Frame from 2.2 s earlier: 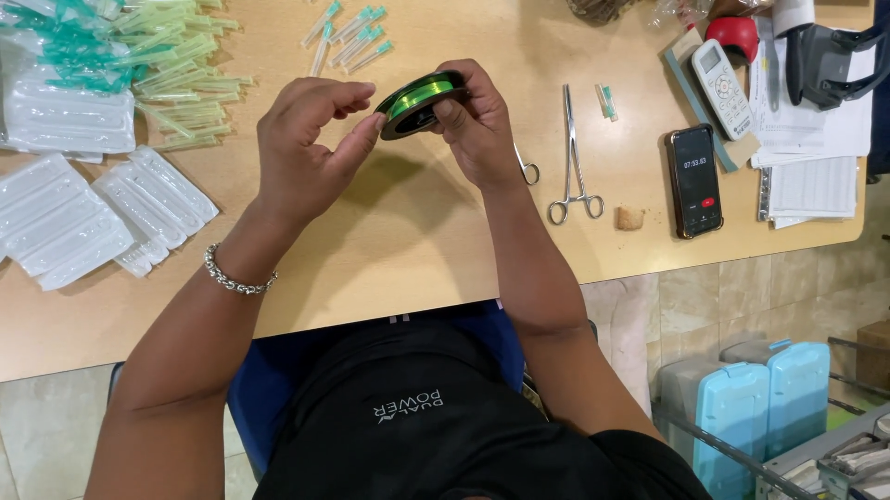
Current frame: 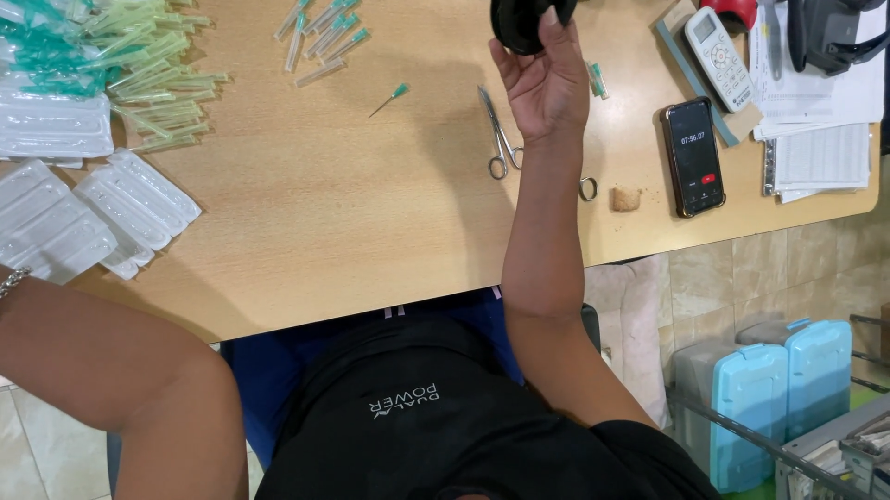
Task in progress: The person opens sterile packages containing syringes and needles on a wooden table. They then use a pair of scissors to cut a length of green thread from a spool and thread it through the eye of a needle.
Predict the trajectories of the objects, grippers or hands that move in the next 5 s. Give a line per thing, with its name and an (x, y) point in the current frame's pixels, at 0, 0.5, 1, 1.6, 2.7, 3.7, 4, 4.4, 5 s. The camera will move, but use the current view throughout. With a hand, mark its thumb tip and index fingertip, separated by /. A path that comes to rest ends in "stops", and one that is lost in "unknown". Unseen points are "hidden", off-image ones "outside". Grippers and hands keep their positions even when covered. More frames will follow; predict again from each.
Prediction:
black spool of green thread: (530, 18) (524, 22) (509, 26) (501, 23) (482, 34) stops
small steel scissors: (498, 136) (498, 136) (498, 136) (498, 136) (498, 136) (489, 126) (487, 111) (529, 132) (525, 134)
length of thin green thread: hidden hidden hidden hidden hidden hidden hidden (478, 58) (497, 104)
right hand: (547, 17)/(548, 0) (540, 22)/(539, 4) (526, 23)/(531, 10) (520, 21)/(530, 14) (531, 109)/(544, 99) (488, 119)/(487, 159) (475, 121)/(487, 144) (523, 175)/(537, 159) (504, 110)/(502, 96)

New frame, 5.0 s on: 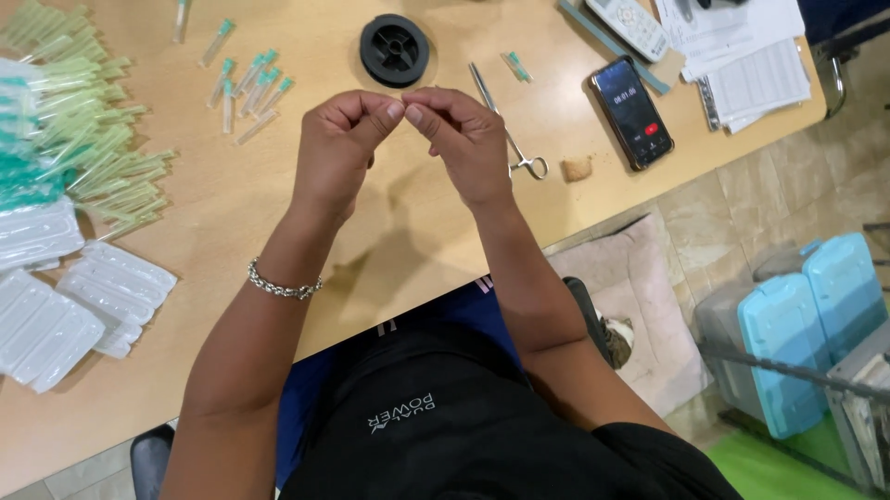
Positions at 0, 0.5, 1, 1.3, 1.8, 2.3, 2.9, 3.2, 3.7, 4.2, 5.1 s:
needle with green hub: (325, 133) (325, 133) (325, 133) (325, 133) (325, 133) (293, 126) (247, 115) (239, 132) stops
length of thin green thread: (405, 107) (277, 107) (293, 143) (285, 141) (328, 98) (330, 93) (333, 86) (326, 98) (292, 150) (293, 155) (281, 146)
left hand: (396, 103)/(398, 112) (276, 116)/(272, 106) (282, 140)/(285, 141) (270, 139)/(275, 148) (266, 131)/(270, 140) (312, 138)/(327, 137) (251, 119)/(240, 99) (235, 126)/(227, 117) (227, 128)/(220, 116) stops
right hand: (411, 111)/(407, 99) (288, 109)/(288, 109) (303, 144)/(297, 141) (297, 147)/(291, 137) (390, 76)/(392, 74) (495, 18)/(491, 13) (340, 83)/(341, 78) (329, 100)/(332, 103) (301, 150)/(301, 143) (308, 154)/(305, 157) (287, 154)/(284, 140)

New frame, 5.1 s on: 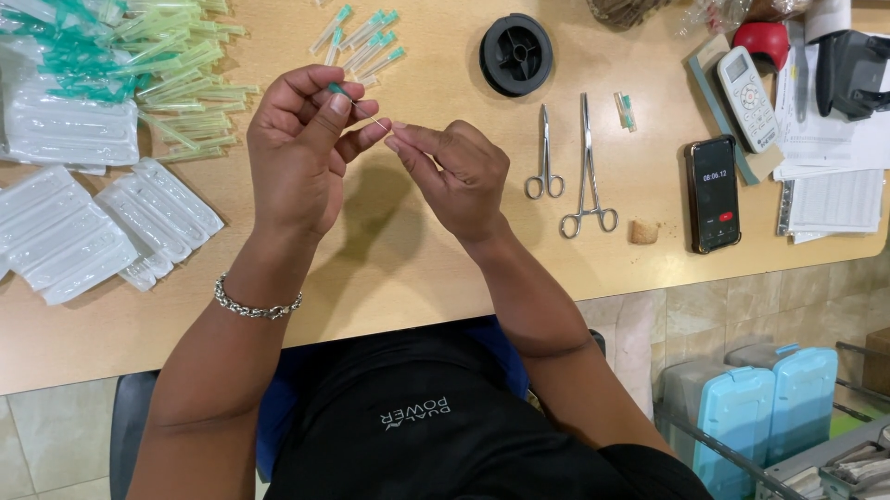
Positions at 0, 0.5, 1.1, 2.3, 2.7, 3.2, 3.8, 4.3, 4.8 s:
needle with green hub: (355, 103) (337, 94) (351, 100) (327, 88) (353, 103) (415, 155) (407, 155) stops
length of thin green thread: (391, 131) (390, 132) (389, 134) hidden hidden (428, 124) (410, 197) stops
left hand: (346, 98)/(340, 79) (335, 91)/(327, 73) (344, 95)/(338, 77) (319, 82)/(284, 46) (348, 98)/(317, 60) (413, 154)/(398, 108) (407, 147)/(405, 131) stops
right hand: (392, 140)/(398, 127) (381, 161)/(400, 101) (388, 146)/(414, 125) (391, 147)/(404, 119) (390, 153)/(407, 115) (446, 105)/(447, 107) (446, 99)/(436, 97) (496, 70)/(488, 72) (412, 128)/(406, 115)

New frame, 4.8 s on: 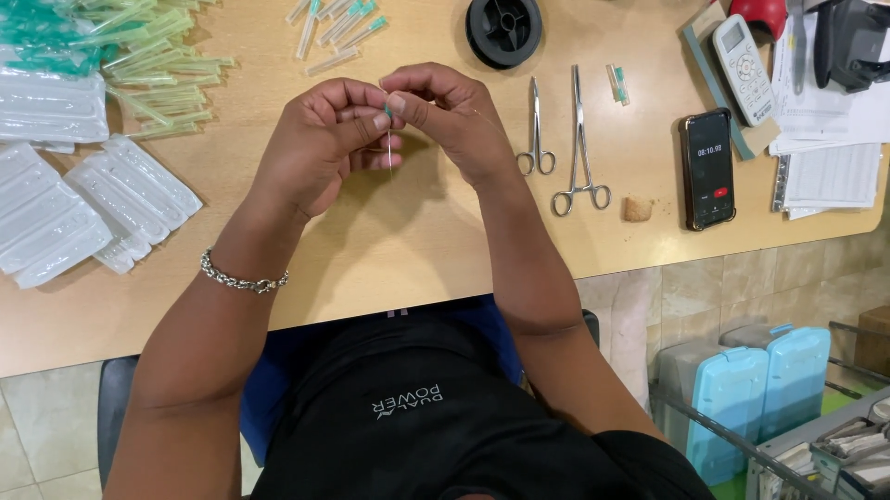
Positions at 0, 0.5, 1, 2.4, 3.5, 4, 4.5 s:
long steel forceps: (578, 144) (578, 144) (578, 144) (578, 144) (578, 144) (576, 144) (604, 137)
needle with green hub: (389, 132) (396, 135) (396, 134) (396, 135) (322, 76) (346, 87) (360, 94)
length of thin green thread: (392, 172) (477, 115) (409, 88) (409, 87) (373, 86) (367, 111) (384, 103)
left hand: (390, 119)/(388, 105) (397, 125)/(397, 112) (397, 124)/(395, 112) (396, 126)/(394, 112) (314, 67)/(307, 58) (339, 81)/(328, 70) (342, 79)/(330, 67)
right hand: (393, 98)/(387, 85) (390, 93)/(395, 95) (437, 53)/(433, 57) (441, 50)/(435, 46) (538, 198)/(537, 187) (564, 206)/(595, 178) (537, 192)/(579, 187)

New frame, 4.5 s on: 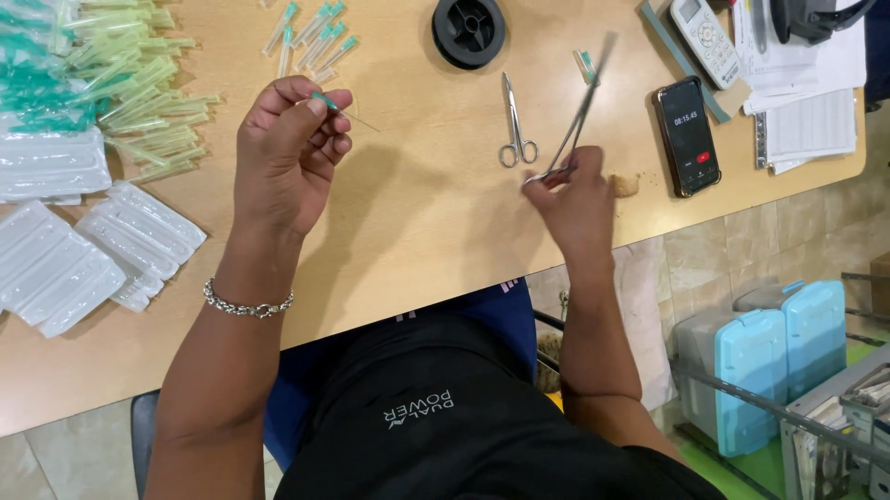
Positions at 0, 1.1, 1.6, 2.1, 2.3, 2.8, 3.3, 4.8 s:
long steel forceps: (577, 118) (355, 180) (366, 176) (367, 177) (365, 176) (371, 175) (367, 177) (373, 174)
needle with green hub: (341, 111) (338, 95) (354, 97) (357, 101) stops
left hand: (322, 100)/(309, 91) (320, 105)/(300, 101) (334, 102)/(340, 98) (341, 107)/(349, 103) (339, 105)/(349, 104) (338, 103)/(350, 106) (335, 103)/(346, 114) (346, 109)/(351, 114)
right hand: (524, 181)/(563, 171) (347, 268)/(371, 252) (360, 262)/(385, 251) (368, 271)/(392, 253) (369, 268)/(392, 253) (369, 261)/(397, 252) (377, 264)/(401, 255) (361, 255)/(397, 244)

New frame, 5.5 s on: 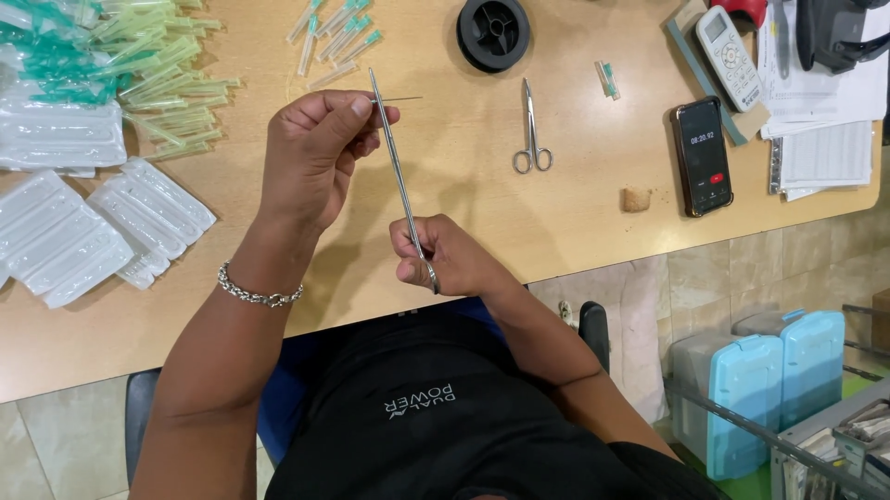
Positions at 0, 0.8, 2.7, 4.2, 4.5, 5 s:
long steel forceps: (400, 179) (576, 130) (566, 143) stops
needle with green hub: (389, 100) (338, 68) hidden hidden hidden hidden
length of thin green thread: hidden hidden hidden (376, 96) (391, 89) (405, 109)
left hand: (367, 102)/(376, 108) (327, 68)/(344, 71) outside (372, 81)/(360, 78) (403, 114)/(393, 110) (405, 117)/(402, 116)
right hand: (395, 270)/(423, 258) (552, 184)/(582, 173) (575, 24)/(578, 17) (387, 113)/(388, 96) (404, 87)/(394, 75) (405, 95)/(410, 104)

